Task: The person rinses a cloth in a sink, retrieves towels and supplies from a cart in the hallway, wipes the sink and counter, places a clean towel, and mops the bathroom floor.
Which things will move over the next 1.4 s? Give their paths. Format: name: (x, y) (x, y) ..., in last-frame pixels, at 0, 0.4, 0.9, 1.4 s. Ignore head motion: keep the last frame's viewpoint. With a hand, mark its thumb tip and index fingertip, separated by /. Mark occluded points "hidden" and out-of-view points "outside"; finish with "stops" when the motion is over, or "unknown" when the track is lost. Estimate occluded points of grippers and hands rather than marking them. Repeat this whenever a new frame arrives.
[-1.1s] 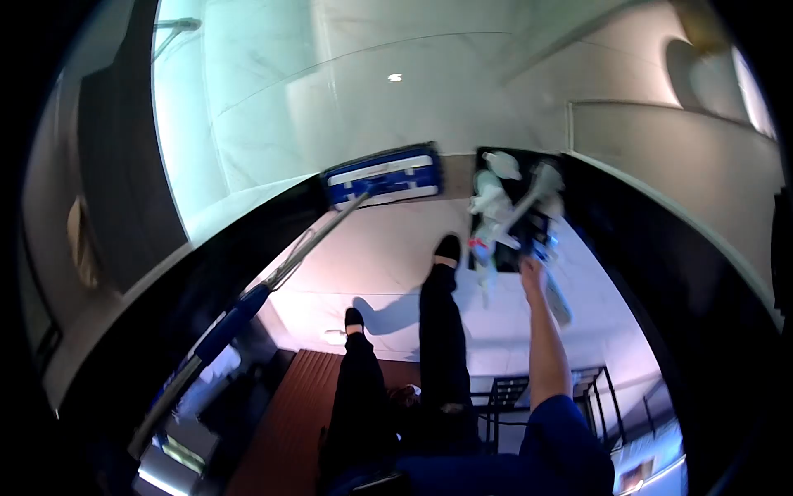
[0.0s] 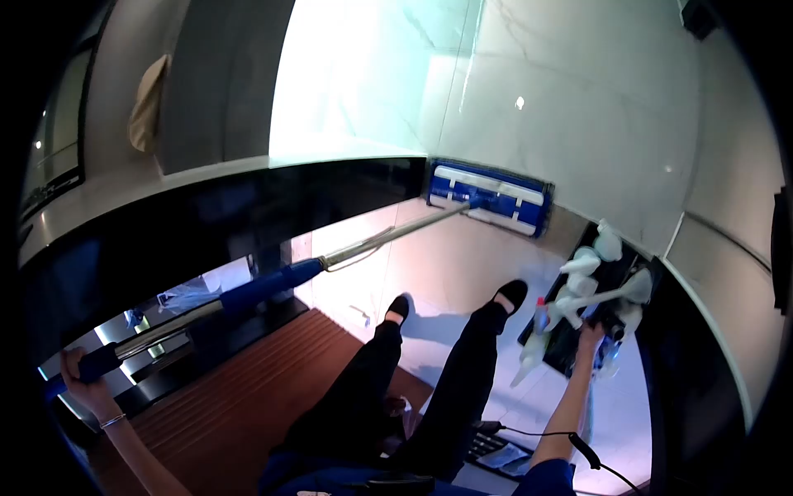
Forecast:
blue flat mop with metal pole: (301, 272) (278, 301) (242, 360) (250, 385)
black caddy of cleaning supplies: (590, 304) (588, 343) (361, 467) (215, 331)
left hand: (65, 357)/(70, 357) (119, 361)/(128, 374) (206, 359)/(208, 357) (240, 391)/(245, 386)
right hand: (580, 321)/(586, 319) (568, 375)/(580, 379) (361, 491)/(389, 494) (216, 351)/(220, 343)

